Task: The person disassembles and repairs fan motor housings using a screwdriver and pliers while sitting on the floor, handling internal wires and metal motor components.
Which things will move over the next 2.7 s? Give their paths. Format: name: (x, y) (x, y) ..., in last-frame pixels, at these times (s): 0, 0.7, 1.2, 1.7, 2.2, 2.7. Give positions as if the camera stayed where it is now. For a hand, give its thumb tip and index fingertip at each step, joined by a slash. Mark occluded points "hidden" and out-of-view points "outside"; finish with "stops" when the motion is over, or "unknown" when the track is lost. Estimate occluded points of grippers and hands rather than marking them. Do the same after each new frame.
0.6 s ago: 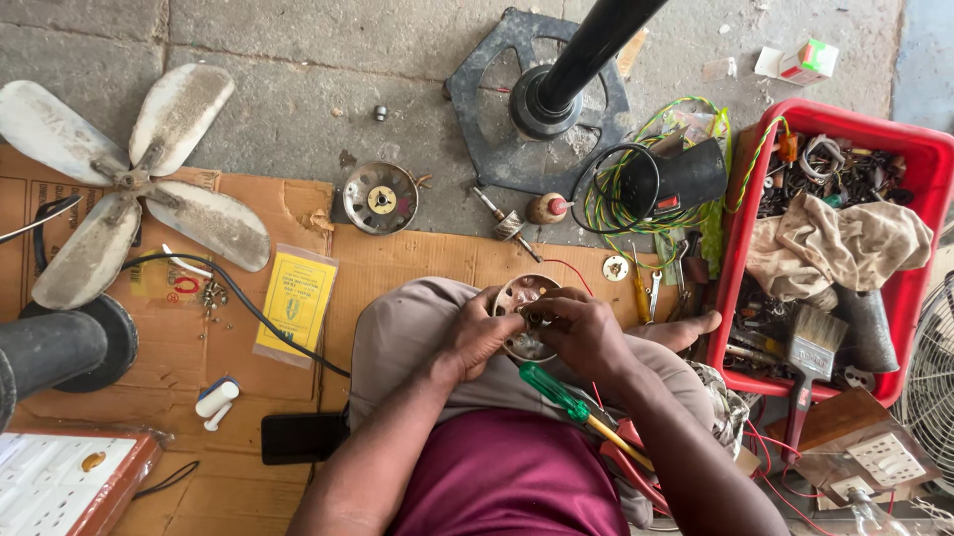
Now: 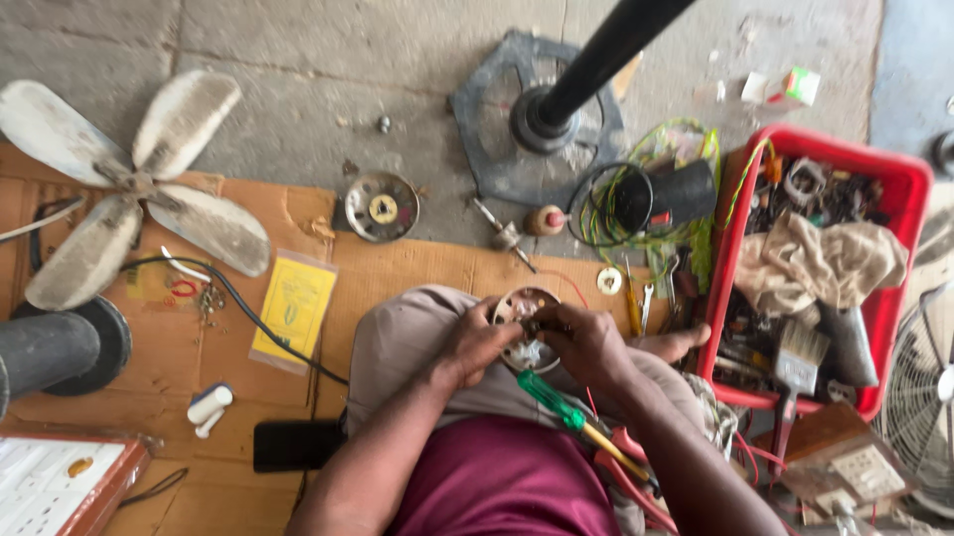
round perforated silver motor housing: (528, 329) (524, 333) (518, 317) (580, 302) (567, 307) (584, 312)
small round metal bushing: (532, 325) (423, 114) outside outside hidden hidden
left hand: (519, 330)/(523, 304) (517, 334)/(522, 311) (511, 316)/(513, 289) (579, 322)/(574, 292) (400, 135)/(396, 121) (404, 152)/(392, 148)
right hand: (544, 337)/(539, 318) (497, 188)/(501, 170) (582, 259)/(581, 249) (630, 291)/(584, 285) (622, 305)/(584, 291) (639, 307)/(599, 294)

